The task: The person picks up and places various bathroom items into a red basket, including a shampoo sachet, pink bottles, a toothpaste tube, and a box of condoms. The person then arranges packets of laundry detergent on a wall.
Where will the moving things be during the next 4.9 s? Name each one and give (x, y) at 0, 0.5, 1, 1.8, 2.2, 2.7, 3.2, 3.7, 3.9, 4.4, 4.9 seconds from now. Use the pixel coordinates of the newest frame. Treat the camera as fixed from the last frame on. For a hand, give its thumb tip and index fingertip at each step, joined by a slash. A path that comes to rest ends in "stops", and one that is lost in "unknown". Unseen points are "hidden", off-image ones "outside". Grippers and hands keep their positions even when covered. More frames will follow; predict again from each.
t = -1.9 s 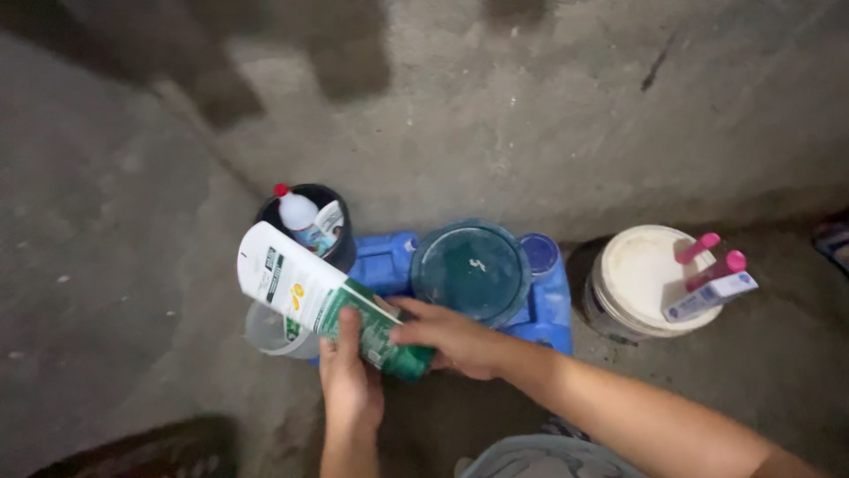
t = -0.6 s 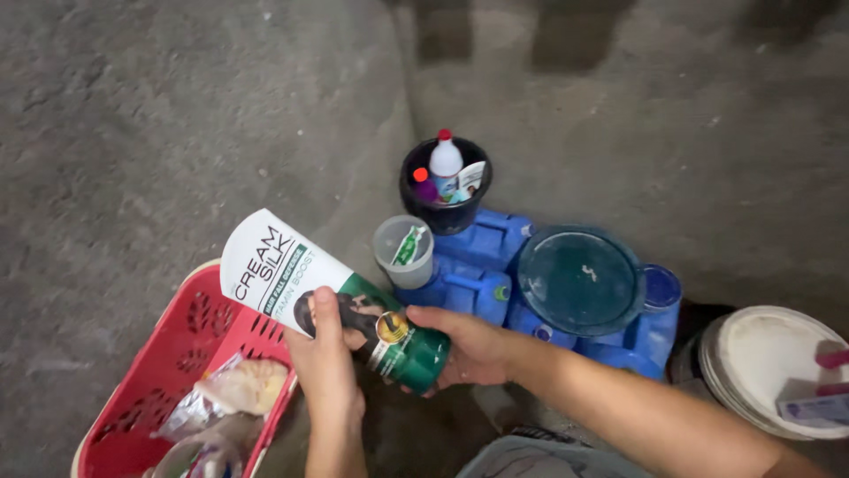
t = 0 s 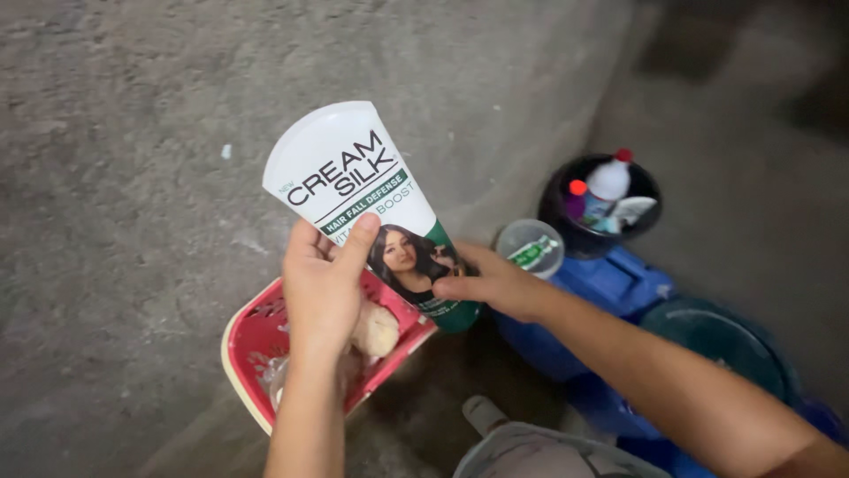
white and green Cream Silk tube: (375, 219) (351, 213) (306, 276) (297, 315) (295, 320) (292, 322) (295, 310) (317, 300) stops
left hand: (368, 216)/(356, 197) (350, 223)/(328, 204) (302, 292)/(279, 289) (298, 324)/(274, 317) (298, 332)/(273, 321) (294, 337)/(271, 327) (296, 332)/(262, 308) (308, 329)/(264, 299) (311, 319)/(250, 287) (360, 302)/(300, 258) (507, 284)/(453, 230)
right hand: (441, 290)/(418, 255) (363, 232)/(349, 204) (327, 287)/(306, 266) (356, 303)/(340, 284) (377, 306)/(372, 303) (385, 301)/(377, 294) (335, 307)/(313, 278) (347, 312)/(318, 261) (358, 308)/(333, 245) (412, 311)/(391, 223) (539, 298)/(553, 200)

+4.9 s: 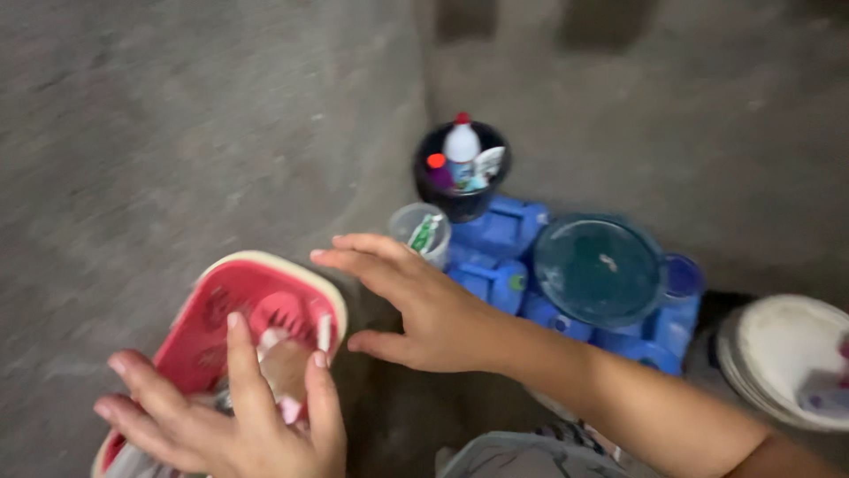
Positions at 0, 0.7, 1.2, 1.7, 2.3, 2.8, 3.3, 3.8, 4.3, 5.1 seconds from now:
small pink Sunsilk bottle: hidden outside outside outside outside outside (834, 381) (828, 355) (811, 338) (793, 295)
large pink Sunsilk bottle: hidden outside outside outside outside outside outside outside outside (840, 379)
left hand: (314, 352)/(237, 322) (690, 223)/(675, 161) outside outside outside outside outside outside outside outside/(848, 242)
right hand: (354, 349)/(318, 257) (725, 261)/(765, 166) outside outside outside outside outside outside outside (848, 373)/outside

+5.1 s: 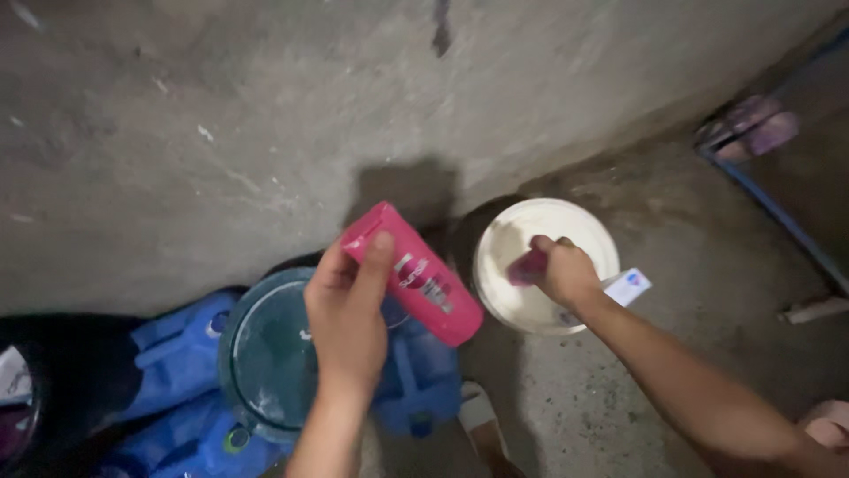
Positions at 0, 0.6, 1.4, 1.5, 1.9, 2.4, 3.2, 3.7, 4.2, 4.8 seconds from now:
small pink Sunsilk bottle: (413, 275) (397, 259) (8, 466) outside outside hidden hidden hidden hidden hidden
large pink Sunsilk bottle: (528, 267) (548, 278) (493, 315) stops
left hand: (381, 239)/(388, 226) (356, 234)/(357, 213) outside outside unknown
right hand: (523, 276)/(532, 246) (556, 276)/(552, 254) outside outside unknown

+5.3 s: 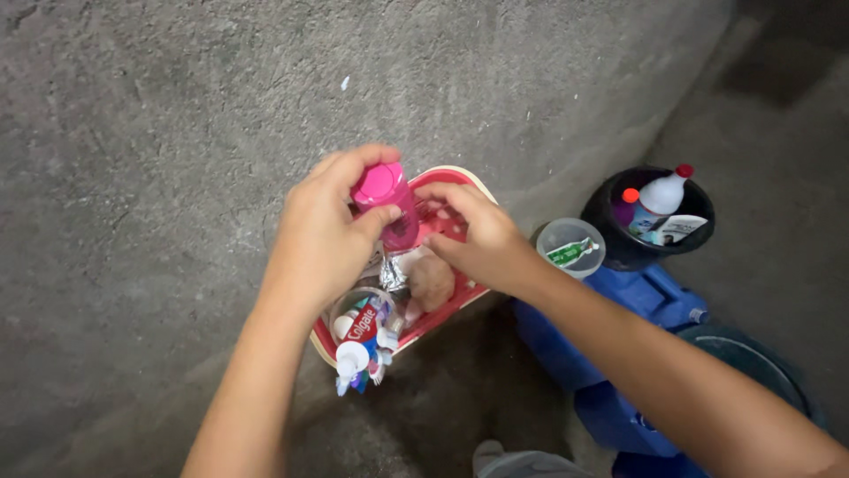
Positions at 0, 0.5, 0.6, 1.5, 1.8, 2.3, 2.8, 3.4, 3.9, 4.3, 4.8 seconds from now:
small pink Sunsilk bottle: (389, 206) (462, 225) (466, 233) (462, 248) (480, 256) (521, 275) hidden hidden hidden hidden hidden
left hand: (393, 210)/(389, 155) (450, 234)/(460, 214) (457, 232)/(467, 217) (459, 258)/(454, 221) (498, 225)/(486, 177) (694, 243)/(691, 198) outside outside outside outside outside
right hand: (428, 238)/(418, 191) (469, 244)/(463, 212) (475, 246)/(472, 222) (487, 259)/(476, 217) (516, 230)/(516, 188) (734, 284)/(748, 234) outside outside outside outside outside

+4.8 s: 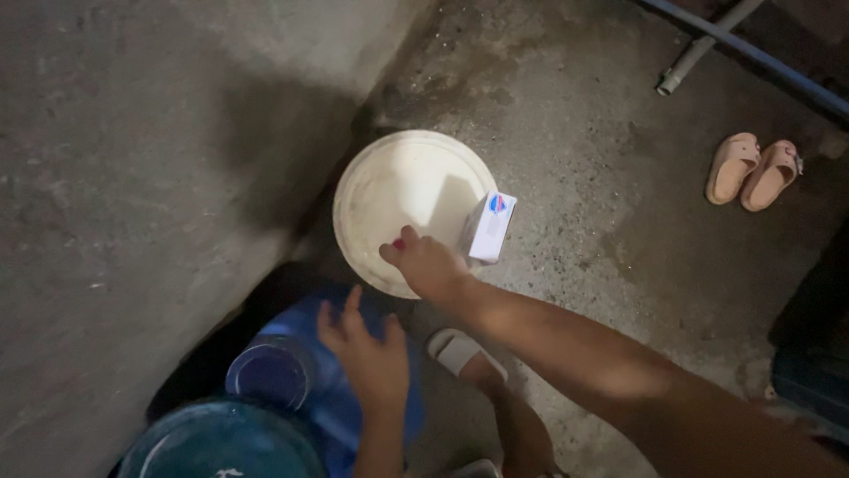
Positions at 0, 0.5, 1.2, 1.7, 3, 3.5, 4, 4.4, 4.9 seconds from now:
large pink Sunsilk bottle: (399, 246) (348, 302) (258, 398) outside outside outside outside outside outside
left hand: (391, 318)/(354, 289) (389, 322)/(331, 299) (288, 473)/(248, 408) outside outside outside outside outside outside
right hand: (408, 270)/(386, 251) (345, 355)/(334, 296) outside/(282, 406) outside outside outside outside outside outside

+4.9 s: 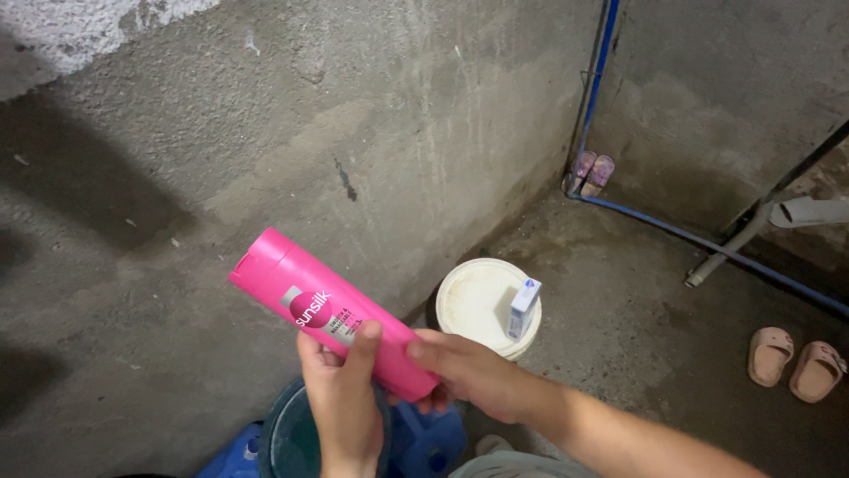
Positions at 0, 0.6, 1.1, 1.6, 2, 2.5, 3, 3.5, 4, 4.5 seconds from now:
large pink Sunsilk bottle: (334, 315) (337, 317) (316, 334) (235, 450) outside outside hidden hidden hidden hidden
left hand: (369, 322)/(346, 311) (379, 339)/(328, 316) (358, 356)/(307, 333) (228, 453)/(241, 435) outside outside unknown
right hand: (414, 344)/(388, 362) (400, 381)/(376, 346) (382, 395)/(356, 351) outside/(320, 426) outside outside outside unknown

